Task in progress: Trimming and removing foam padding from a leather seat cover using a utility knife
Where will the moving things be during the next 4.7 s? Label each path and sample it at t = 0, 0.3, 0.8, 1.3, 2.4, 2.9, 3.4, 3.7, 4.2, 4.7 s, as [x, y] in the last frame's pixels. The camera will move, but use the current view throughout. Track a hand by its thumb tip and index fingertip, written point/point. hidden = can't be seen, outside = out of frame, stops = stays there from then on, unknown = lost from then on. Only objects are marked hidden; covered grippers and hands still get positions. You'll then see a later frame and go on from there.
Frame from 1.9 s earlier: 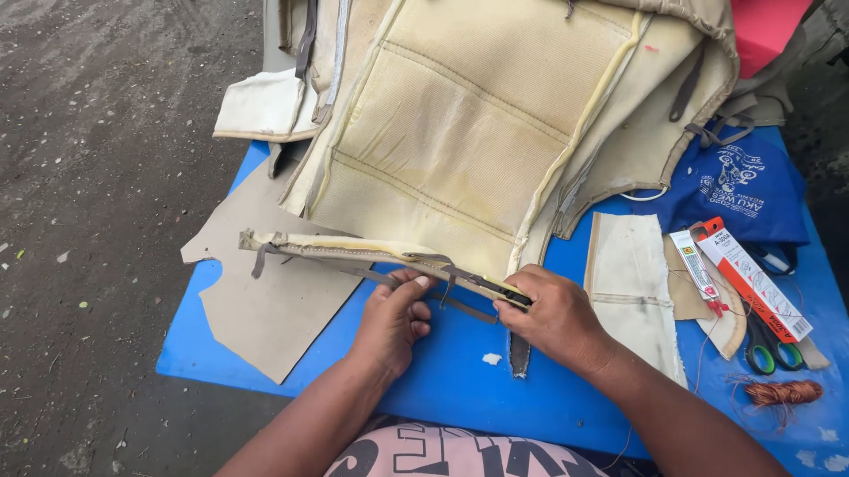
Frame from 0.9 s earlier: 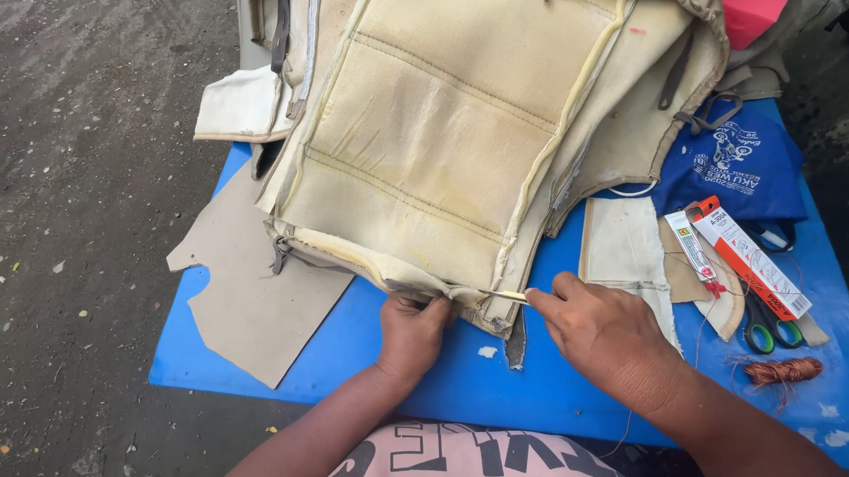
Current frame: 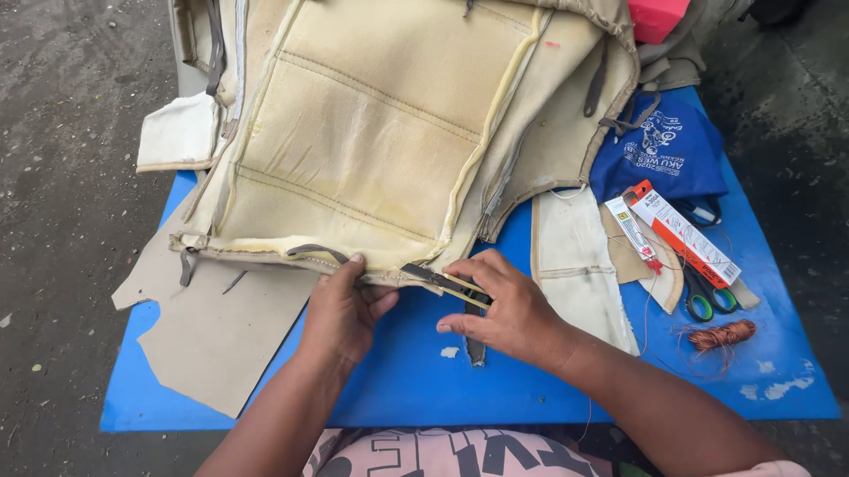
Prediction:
yellow utility knife: [458, 286] [443, 291] [448, 269] [403, 312] [381, 319] [415, 321] [380, 336] [371, 333] [389, 343] [432, 311]
beige foam-lined seat cover: [385, 99] [383, 103] [375, 103] [377, 100] [375, 106] [378, 110] [371, 112] stops
narrow foam and leather strip with strap: [308, 254] [304, 263] [302, 240] [270, 268] [265, 286] [267, 274] [249, 305] [256, 309] [250, 318] [301, 288]
left hand: [364, 256]/[371, 267] [414, 281]/[392, 278] [380, 297]/[364, 277] [364, 308]/[354, 291] [358, 316]/[344, 336] [355, 328]/[324, 296] [342, 332]/[329, 327] [348, 338]/[335, 340] [335, 337]/[327, 346] [392, 326]/[391, 314]
right hand: [441, 329]/[447, 271] [437, 302]/[437, 286] [467, 291]/[456, 257] [432, 334]/[405, 308] [409, 339]/[382, 319] [448, 343]/[421, 313] [421, 357]/[388, 338] [413, 354]/[379, 335] [430, 365]/[396, 341] [424, 354]/[418, 305]

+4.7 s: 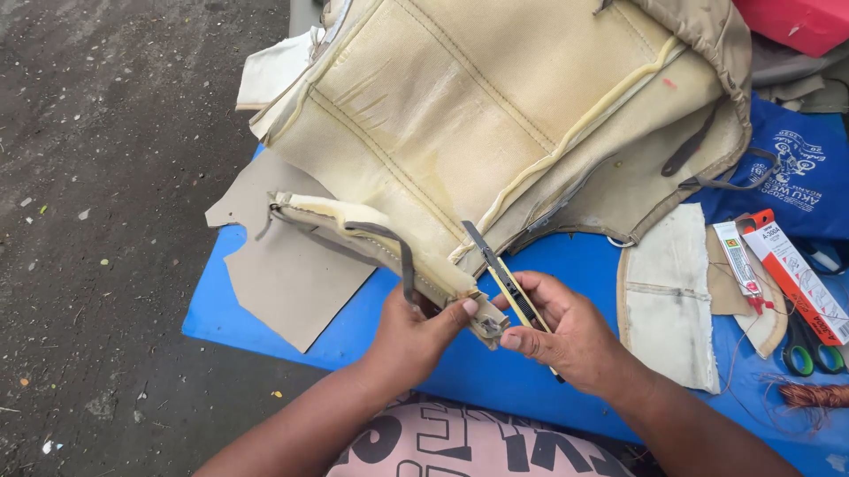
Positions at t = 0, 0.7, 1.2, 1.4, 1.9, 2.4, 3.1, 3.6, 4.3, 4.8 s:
yellow utility knife: [515, 294] [727, 317] outside outside [715, 190] [760, 37] [600, 114] [502, 211] [594, 96] [513, 180]
beige foam-lined seat cover: [483, 77] [483, 77] [483, 77] [483, 77] [483, 77] [469, 64] [546, 56] [552, 59] [552, 55] [550, 63]
narrow foam and leather strip with strap: [391, 242] [639, 235] outside outside hidden hidden hidden hidden hidden hidden
left hand: [475, 300]/[473, 288] [675, 316]/[664, 294] [638, 362]/[645, 347] [633, 366]/[640, 352] [457, 202]/[445, 156] [294, 95]/[279, 98] [397, 178]/[390, 165] [394, 166]/[380, 160] [431, 216]/[375, 156] [410, 194]/[414, 197]
right hand: [502, 335]/[498, 285] [654, 343]/[673, 314] outside outside [677, 201]/[677, 193] [728, 55]/[734, 54] [570, 141]/[576, 123] [488, 234]/[488, 224] [546, 124]/[555, 108] [474, 224]/[481, 181]

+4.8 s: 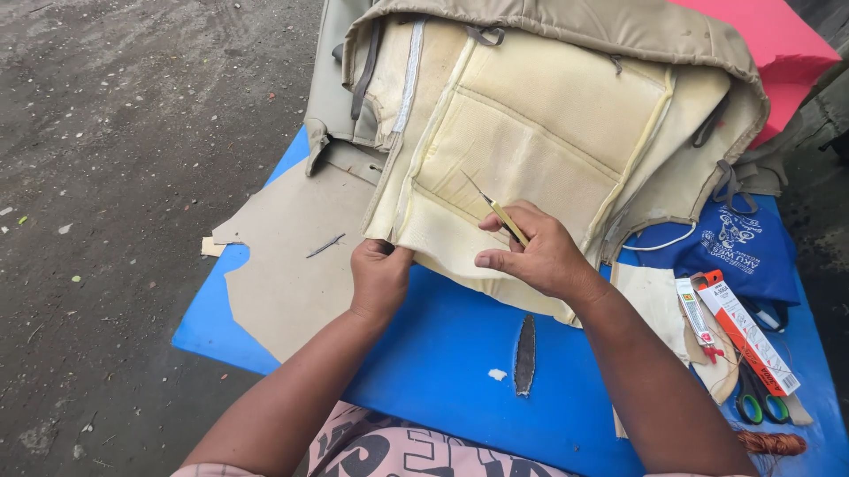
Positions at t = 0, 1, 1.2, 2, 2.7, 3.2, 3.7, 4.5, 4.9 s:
yellow utility knife: [509, 224] [465, 219] [455, 226] [429, 214] [433, 219] [444, 278] [448, 268] [440, 258] [452, 273]
left hand: [416, 230]/[420, 233] [432, 256]/[410, 246] [404, 248]/[402, 253] [393, 227]/[404, 249] [387, 250]/[393, 254] [402, 244]/[408, 247] [418, 235]/[423, 237] [411, 240]/[416, 243] [411, 242]/[417, 246]
right hand: [474, 259]/[482, 223] [441, 237]/[441, 226] [430, 244]/[430, 227] [409, 222]/[411, 221] [411, 235]/[413, 227] [453, 295]/[451, 248] [444, 263]/[432, 218] [448, 264]/[430, 230] [445, 257]/[429, 225]

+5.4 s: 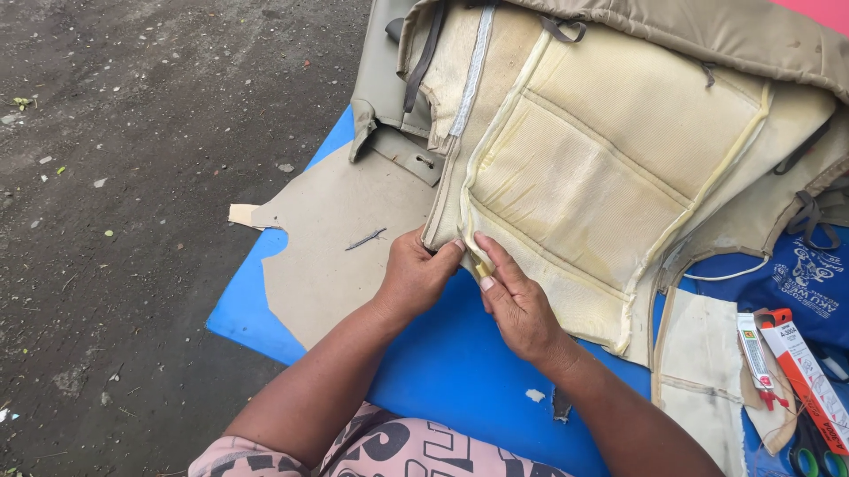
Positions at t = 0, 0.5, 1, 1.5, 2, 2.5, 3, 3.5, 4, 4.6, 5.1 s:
yellow utility knife: [482, 270] [493, 282] [481, 269] [477, 266] [500, 271] [483, 267] [478, 260] [498, 270] [479, 256] [511, 269] [515, 265]
left hand: [456, 243]/[456, 252] [453, 246]/[453, 257] [452, 245]/[453, 258] [453, 248]/[454, 259] [460, 249]/[461, 261] [449, 235]/[450, 239] [455, 238]/[457, 243] [455, 238]/[457, 243] [444, 240]/[449, 242] [448, 241]/[452, 242] [450, 238]/[449, 231]
right hand: [492, 277]/[480, 236] [490, 269]/[479, 228] [490, 277]/[483, 233] [485, 274]/[478, 227] [499, 259]/[490, 222] [490, 273]/[489, 224] [487, 269]/[480, 226] [494, 257]/[485, 219] [484, 263]/[476, 221] [506, 244]/[491, 219] [505, 245]/[491, 221]

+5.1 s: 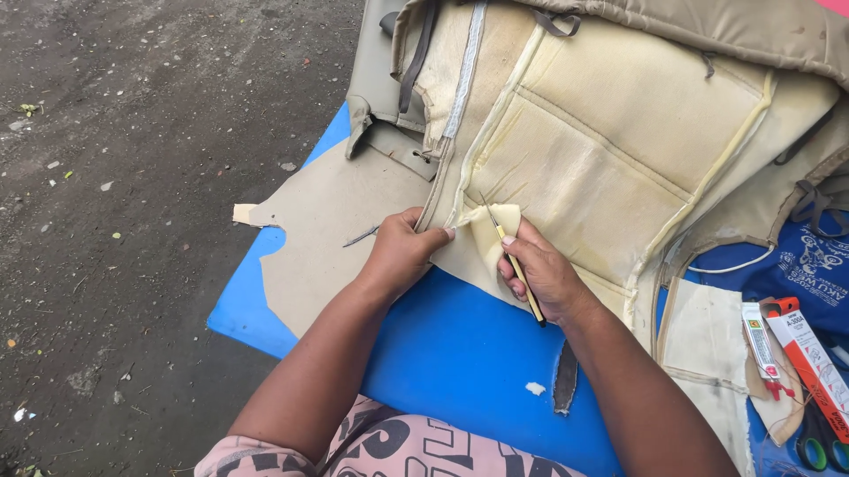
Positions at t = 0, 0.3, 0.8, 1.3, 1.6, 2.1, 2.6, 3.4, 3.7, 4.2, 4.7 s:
yellow utility knife: [513, 261] [544, 257] [480, 257] [473, 245] [482, 242] [479, 237] [479, 243] [492, 232] [484, 238] [490, 227] [484, 234]
left hand: [449, 235]/[448, 228] [449, 234]/[448, 222] [458, 239]/[456, 231] [457, 241]/[455, 233] [457, 239]/[455, 232] [459, 243]/[457, 234] [456, 232]/[453, 225] [464, 236]/[460, 230] [463, 235]/[461, 230] [463, 242]/[462, 239] [467, 226]/[457, 220]
right hand: [503, 241]/[489, 217] [547, 256]/[540, 215] [489, 264]/[490, 219] [477, 249]/[466, 219] [486, 246]/[472, 219] [484, 243]/[473, 213] [485, 252]/[480, 213] [496, 236]/[485, 211] [492, 248]/[483, 211] [495, 233]/[484, 207] [490, 240]/[477, 217]

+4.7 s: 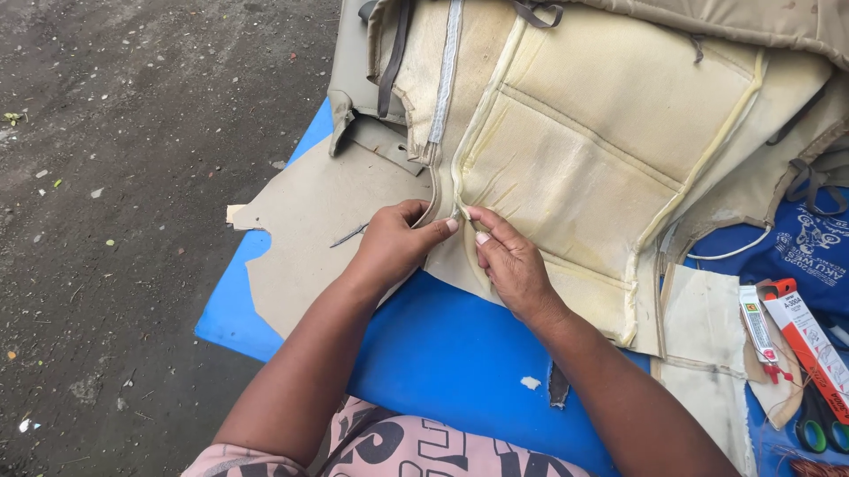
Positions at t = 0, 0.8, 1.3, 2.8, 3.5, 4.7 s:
yellow utility knife: [476, 229] [481, 232] [479, 228] [489, 221] [494, 223] [508, 280]
left hand: [457, 223]/[448, 217] [458, 206]/[455, 216] [460, 210]/[458, 221] [460, 214]/[456, 220] [459, 219]/[454, 222] [471, 205]/[472, 208]
right hand: [483, 236]/[469, 213] [486, 242]/[479, 203] [486, 230]/[476, 196] [493, 227]/[484, 197] [498, 231]/[488, 204] [514, 293]/[498, 262]

